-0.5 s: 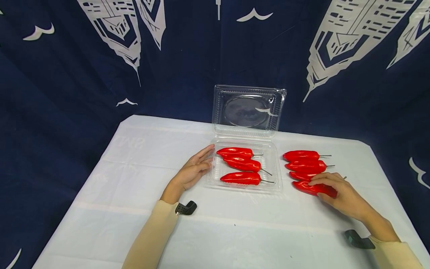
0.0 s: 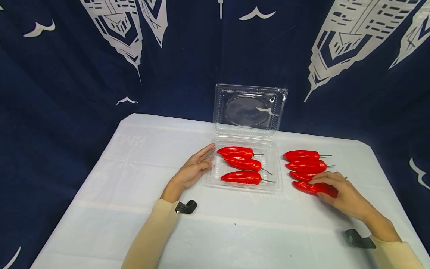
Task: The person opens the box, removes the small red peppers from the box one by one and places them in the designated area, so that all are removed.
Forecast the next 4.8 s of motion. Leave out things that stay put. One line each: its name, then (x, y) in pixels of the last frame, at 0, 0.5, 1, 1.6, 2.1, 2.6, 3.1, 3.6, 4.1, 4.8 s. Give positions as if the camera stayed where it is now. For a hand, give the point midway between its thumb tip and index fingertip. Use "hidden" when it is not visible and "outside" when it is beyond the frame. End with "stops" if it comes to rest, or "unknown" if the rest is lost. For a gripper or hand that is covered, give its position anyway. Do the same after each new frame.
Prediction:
right hand: (318, 191) (314, 186) (306, 179) (289, 172) (271, 170) (256, 173) (249, 177) (245, 177) stops

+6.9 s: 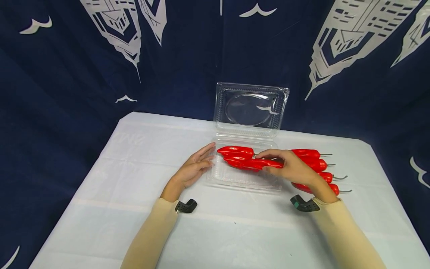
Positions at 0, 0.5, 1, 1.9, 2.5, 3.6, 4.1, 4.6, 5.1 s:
red pepper: (262, 164) (279, 156) (294, 153) (308, 139) (301, 139) (301, 144) stops
right hand: (265, 165) (282, 156) (295, 153) (311, 142) (305, 140) (304, 144) (306, 145) (308, 141) (304, 137)

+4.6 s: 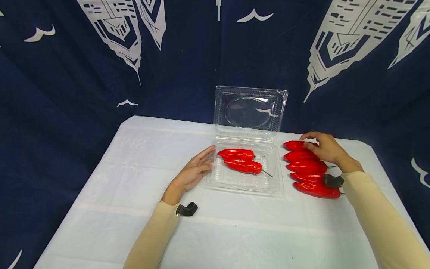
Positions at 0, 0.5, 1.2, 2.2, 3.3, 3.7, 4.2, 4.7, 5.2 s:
red pepper: (244, 166) (244, 166) (244, 166) (244, 166) (243, 166) (243, 167) (244, 166) (256, 155) (267, 156)
right hand: (308, 143) (304, 139) (296, 140) (269, 154) (250, 166) (250, 168) (251, 169) (262, 158) (273, 159)

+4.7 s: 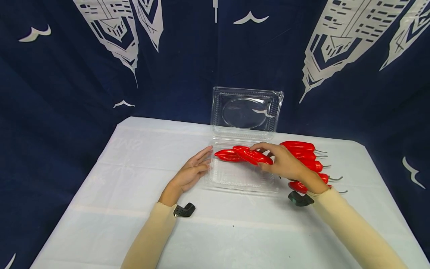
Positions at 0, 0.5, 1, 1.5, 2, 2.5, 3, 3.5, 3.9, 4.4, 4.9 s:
red pepper: (253, 155) (263, 157) (277, 162) (288, 169) (297, 181) (306, 190) (313, 195) (321, 200) stops
right hand: (259, 158) (269, 159) (281, 164) (292, 172) (300, 184) (309, 195) (315, 200) (323, 202) stops

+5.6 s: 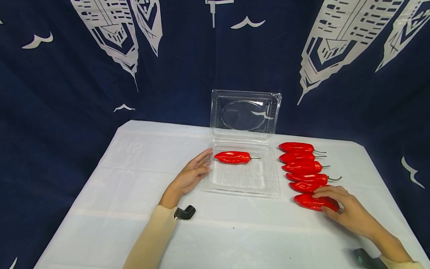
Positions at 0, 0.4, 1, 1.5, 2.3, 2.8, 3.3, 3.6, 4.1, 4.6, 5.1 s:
red pepper: (316, 202) (305, 202) stops
right hand: (321, 205) (321, 201) (314, 194) (307, 186) (286, 172) (269, 165) (249, 156) (241, 155) (237, 158) (237, 161) (237, 166)

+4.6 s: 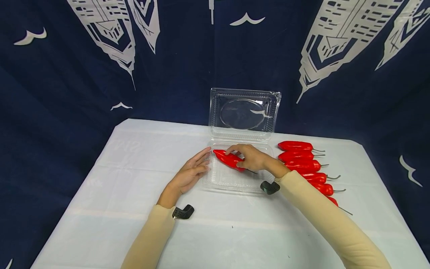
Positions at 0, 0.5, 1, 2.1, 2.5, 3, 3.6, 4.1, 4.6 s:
red pepper: (230, 160) (230, 161) (230, 161) (257, 154) (276, 164) (297, 179) (312, 197) (317, 208) (317, 212)
right hand: (236, 160) (236, 165) (238, 165) (264, 160) (283, 170) (303, 186) (319, 203) (323, 214) (321, 218)

